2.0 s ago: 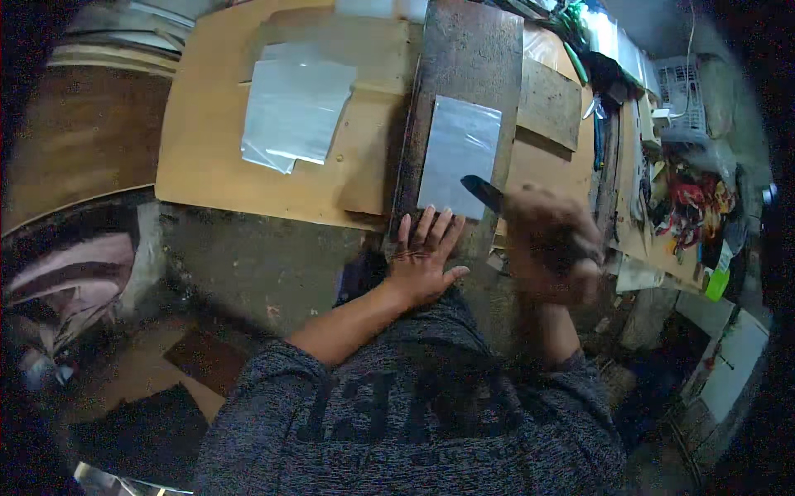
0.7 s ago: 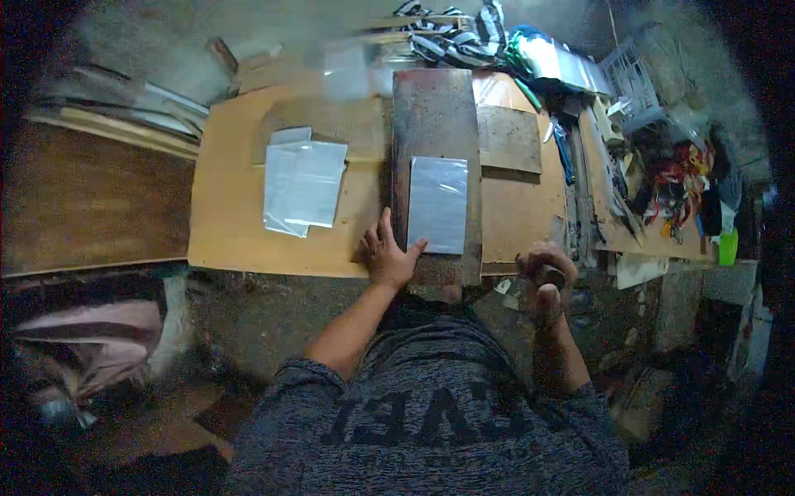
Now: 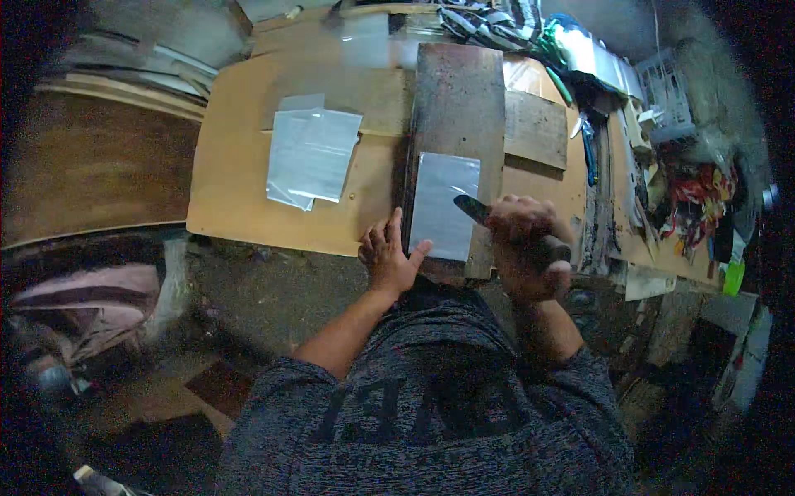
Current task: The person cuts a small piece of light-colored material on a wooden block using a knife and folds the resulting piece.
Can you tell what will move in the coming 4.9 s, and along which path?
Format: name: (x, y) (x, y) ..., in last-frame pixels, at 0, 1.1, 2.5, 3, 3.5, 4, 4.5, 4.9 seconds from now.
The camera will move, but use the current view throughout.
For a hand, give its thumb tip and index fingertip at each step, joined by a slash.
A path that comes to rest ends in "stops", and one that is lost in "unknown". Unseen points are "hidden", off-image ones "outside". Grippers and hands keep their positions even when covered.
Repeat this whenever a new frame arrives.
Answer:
knife with dark wooden handle: (492, 219) (463, 147) (517, 194) (575, 266) (564, 275) (587, 241) (573, 143) (536, 142)
small folded translucent plastic sheet: (445, 207) (456, 208) (452, 202) (422, 196) (329, 146) stops
left hand: (430, 245)/(397, 209) (435, 246)/(404, 211) (433, 240)/(403, 208) (382, 224)/(374, 221) (386, 236)/(369, 207) (391, 279)/(380, 256) (388, 284)/(376, 262) (396, 290)/(385, 268)
right hand: (559, 263)/(516, 216) (526, 152)/(484, 138) (566, 206)/(525, 186) (619, 280)/(598, 257) (599, 282)/(580, 257) (598, 226)/(608, 223) (574, 163)/(587, 159) (536, 169)/(550, 163)

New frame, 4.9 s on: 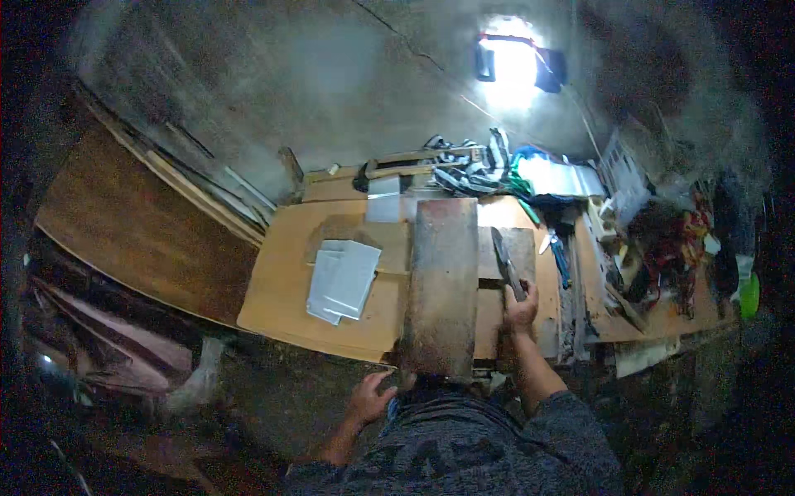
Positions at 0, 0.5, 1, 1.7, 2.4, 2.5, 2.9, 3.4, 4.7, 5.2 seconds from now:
knife with dark wooden handle: (507, 264) (507, 269) (516, 270) (515, 273) (510, 272) (510, 272) (509, 268) (499, 270) (495, 277) (495, 277)
long translucent plastic strip: (384, 200) (384, 200) (384, 200) (384, 200) (382, 207) (382, 205) (359, 177) (339, 259) (451, 381) (411, 368)
left hand: (396, 389)/(389, 372) (370, 345)/(361, 331) (358, 247)/(354, 236) (385, 189)/(384, 179) (383, 194)/(386, 189) (382, 194)/(385, 189) (361, 182)/(361, 174) (324, 270)/(319, 259) (434, 383)/(443, 374) (391, 353)/(404, 342)
right hand: (509, 286)/(522, 278) (504, 299)/(524, 284) (514, 301)/(531, 288) (517, 308)/(532, 294) (512, 307)/(528, 293) (513, 306)/(528, 293) (511, 307)/(527, 290) (498, 302)/(523, 285) (466, 369)/(469, 353) (488, 380)/(489, 354)

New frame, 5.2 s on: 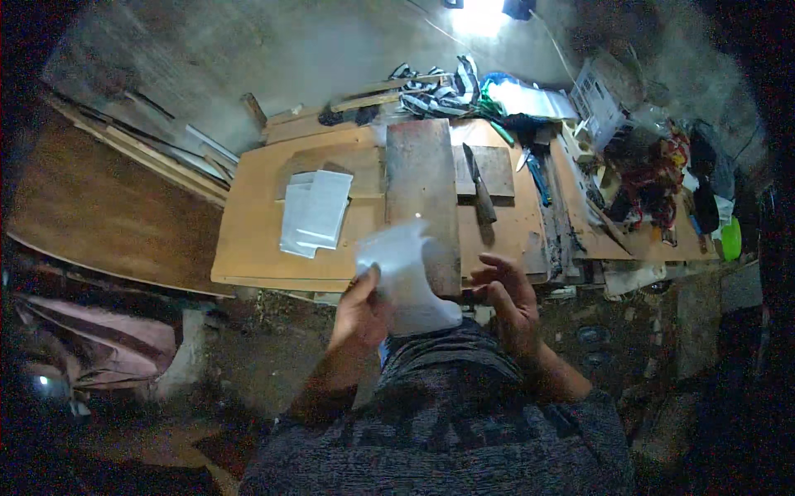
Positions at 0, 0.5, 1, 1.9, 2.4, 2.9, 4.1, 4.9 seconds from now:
long translucent plastic strip: (400, 280) (372, 295) (380, 287) (452, 272) (460, 275) (454, 253) (402, 248) (442, 281)
left hand: (374, 270)/(387, 258) (345, 281)/(361, 263) (353, 273)/(366, 259) (399, 273)/(431, 281) (412, 262)/(435, 264) (447, 257)/(451, 255) (348, 244)/(340, 233) (334, 284)/(329, 276)
right hand: (487, 286)/(482, 259) (446, 353)/(438, 334) (451, 347)/(439, 333) (477, 256)/(476, 248) (484, 247)/(479, 245) (473, 266)/(477, 244) (491, 265)/(487, 261) (558, 260)/(551, 256)

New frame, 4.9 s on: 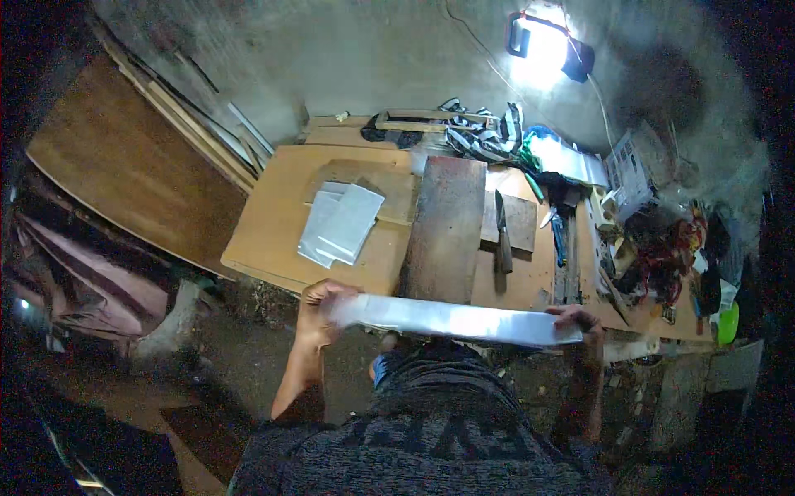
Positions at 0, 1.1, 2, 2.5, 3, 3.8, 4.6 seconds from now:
long translucent plastic strip: (453, 320) (464, 319) (461, 312) (449, 319) (455, 267) (436, 282) (407, 307)
left hand: (351, 301)/(348, 292) (380, 303)/(377, 300) (384, 301)/(381, 285) (427, 311)/(450, 288) (449, 288)/(455, 273) (424, 279)/(435, 279) (390, 298)/(400, 283)
right hand: (564, 323)/(558, 317) (585, 330)/(561, 311) (559, 318)/(560, 308) (466, 322)/(473, 287) (484, 276)/(482, 268) (489, 281)/(479, 272) (452, 328)/(447, 307)

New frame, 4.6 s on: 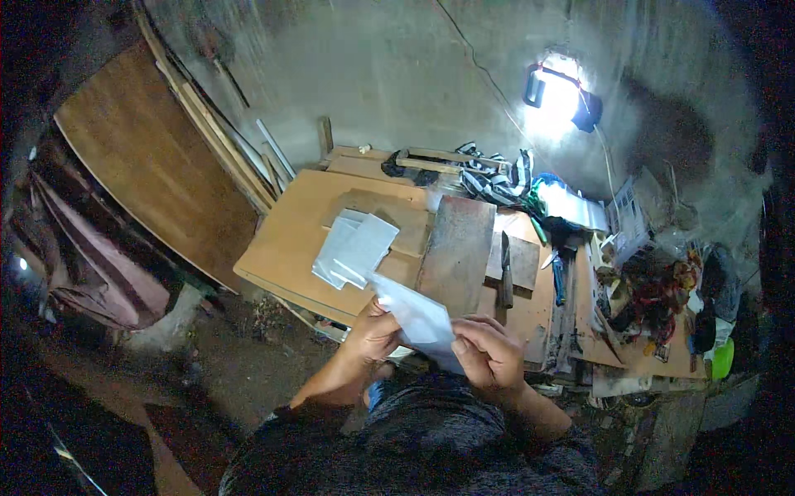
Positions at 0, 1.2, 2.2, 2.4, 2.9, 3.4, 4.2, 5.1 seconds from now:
long translucent plastic strip: (419, 321) (436, 311) (436, 310) (436, 320) (460, 353) (453, 348) (439, 349) (461, 309)
left hand: (403, 314)/(412, 302) (431, 315)/(438, 306) (357, 272)/(374, 269) (366, 293)/(365, 286) (373, 328)/(367, 322) (387, 338)/(384, 320) (421, 322)/(440, 312) (457, 310)/(462, 304)
right hand: (458, 340)/(455, 322) (450, 324)/(470, 290) (514, 354)/(514, 349) (545, 351)/(541, 344) (577, 365)/(570, 351) (558, 355)/(558, 347) (448, 353)/(456, 322) (486, 295)/(481, 289)

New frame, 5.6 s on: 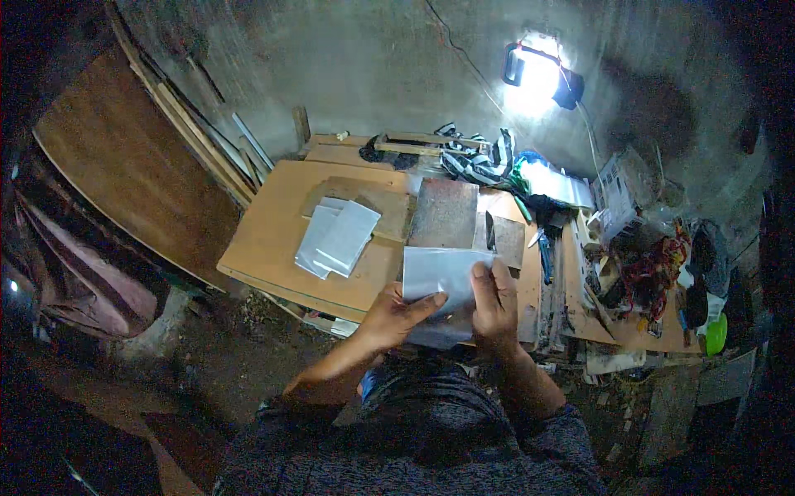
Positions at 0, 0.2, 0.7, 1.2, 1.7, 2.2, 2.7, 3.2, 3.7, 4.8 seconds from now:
long translucent plastic strip: (445, 293) (439, 296) (446, 289) (476, 271) (450, 339) (444, 331) (451, 323) (448, 320) (446, 323) (447, 316)
left hand: (440, 299)/(444, 293) (436, 292)/(441, 288) (446, 315)/(449, 308) (441, 343)/(441, 341) (402, 288)/(407, 271) (417, 342)/(429, 323) (406, 306)/(429, 294) (445, 325)/(449, 311) (437, 322)/(443, 315) (445, 320)/(449, 309)
right hand: (472, 276)/(472, 269) (463, 282)/(466, 267) (483, 266)/(479, 262) (532, 243)/(525, 231) (516, 332)/(516, 313) (480, 308)/(476, 300) (487, 307)/(483, 302) (482, 308)/(475, 302) (477, 306)/(476, 293) (466, 315)/(475, 299)

